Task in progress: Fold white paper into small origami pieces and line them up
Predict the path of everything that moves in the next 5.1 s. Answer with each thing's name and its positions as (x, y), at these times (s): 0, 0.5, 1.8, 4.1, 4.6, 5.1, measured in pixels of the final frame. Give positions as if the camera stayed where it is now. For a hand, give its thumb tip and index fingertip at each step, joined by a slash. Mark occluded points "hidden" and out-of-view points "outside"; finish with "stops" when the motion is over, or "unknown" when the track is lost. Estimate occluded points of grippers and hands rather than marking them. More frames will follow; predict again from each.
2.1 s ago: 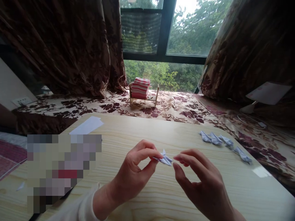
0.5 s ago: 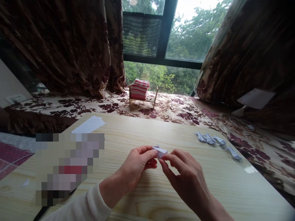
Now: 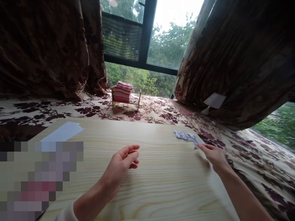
white paper slip with writing: (60, 135) (60, 135) (60, 135) (49, 127) (62, 131) (84, 138)
left hand: (141, 151)/(140, 148) (141, 152)/(140, 150) (140, 154)/(141, 154) (57, 129)/(55, 130) unknown

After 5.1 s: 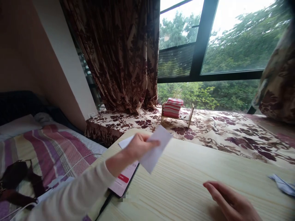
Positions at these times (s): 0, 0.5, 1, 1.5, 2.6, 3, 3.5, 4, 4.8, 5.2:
white paper slip with writing: (155, 149) (231, 194) (226, 173) (216, 194) (210, 195) (211, 191) (215, 196) outside outside outside
left hand: (159, 141)/(157, 146) (225, 190)/(221, 199) (206, 176)/(206, 178) (206, 177)/(212, 185) (213, 193)/(215, 199) (212, 192)/(217, 199) (205, 181)/(214, 195) (192, 196)/(190, 202) (193, 208)/(192, 213) (199, 215)/outside
right hand: (210, 185)/(205, 187) (226, 178)/(222, 187) (221, 178)/(219, 184) (221, 189)/(216, 185) (214, 189)/(208, 184) (217, 192)/(209, 183) (212, 192)/(203, 186) (206, 216)/(202, 210) (201, 217)/(194, 206) (204, 217)/(197, 204)

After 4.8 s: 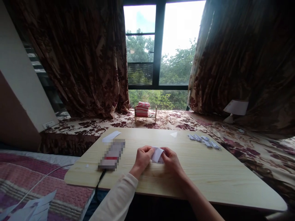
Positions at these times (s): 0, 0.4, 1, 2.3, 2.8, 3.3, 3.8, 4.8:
right hand: (159, 151)/(157, 151) (161, 152)/(158, 150) (161, 156)/(161, 154) (162, 154)/(157, 153) (161, 149)/(160, 146) stops

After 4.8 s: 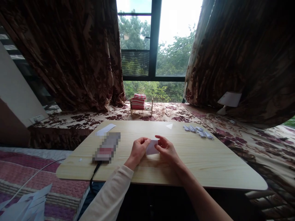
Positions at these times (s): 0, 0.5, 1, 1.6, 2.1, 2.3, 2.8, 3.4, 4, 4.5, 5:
white paper slip with writing: (152, 147) (154, 147) (153, 147) (153, 148) (154, 147) (154, 147) (156, 151) (155, 147) (157, 143) (154, 147) (156, 153)
left hand: (151, 139)/(151, 142) (152, 140)/(152, 142) (152, 139)/(152, 145) (152, 140)/(154, 143) (152, 140)/(153, 146) (152, 141)/(153, 147) (154, 143)/(156, 148) (151, 140)/(153, 146) (152, 138)/(152, 142) (152, 139)/(150, 146) (153, 144)/(153, 148)
right hand: (155, 145)/(154, 137) (156, 142)/(155, 138) (156, 142)/(155, 138) (156, 143)/(155, 139) (157, 141)/(156, 142) (157, 141)/(157, 142) (155, 141)/(155, 143) (158, 138)/(156, 140) (160, 137)/(159, 139) (156, 140)/(154, 142) (153, 143)/(154, 146)

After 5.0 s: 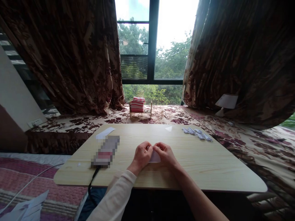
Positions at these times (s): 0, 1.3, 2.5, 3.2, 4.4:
white paper slip with writing: (155, 156) (156, 150) (153, 147) stops
left hand: (152, 147)/(152, 151) (146, 142)/(149, 146) (152, 146)/(153, 149) (149, 147)/(152, 149) (153, 145)/(153, 149)
right hand: (152, 146)/(154, 149) (158, 142)/(157, 139) (155, 146)/(153, 144) (156, 151)/(151, 148) (156, 144)/(154, 146)

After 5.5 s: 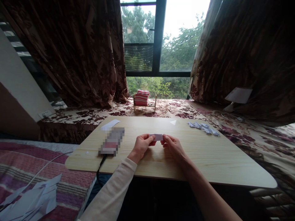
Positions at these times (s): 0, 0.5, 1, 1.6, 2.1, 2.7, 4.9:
right hand: (163, 135)/(160, 141) (162, 136)/(160, 140) (162, 136)/(161, 141) (159, 138)/(158, 139) (160, 138)/(159, 135) (161, 137)/(160, 141) unknown

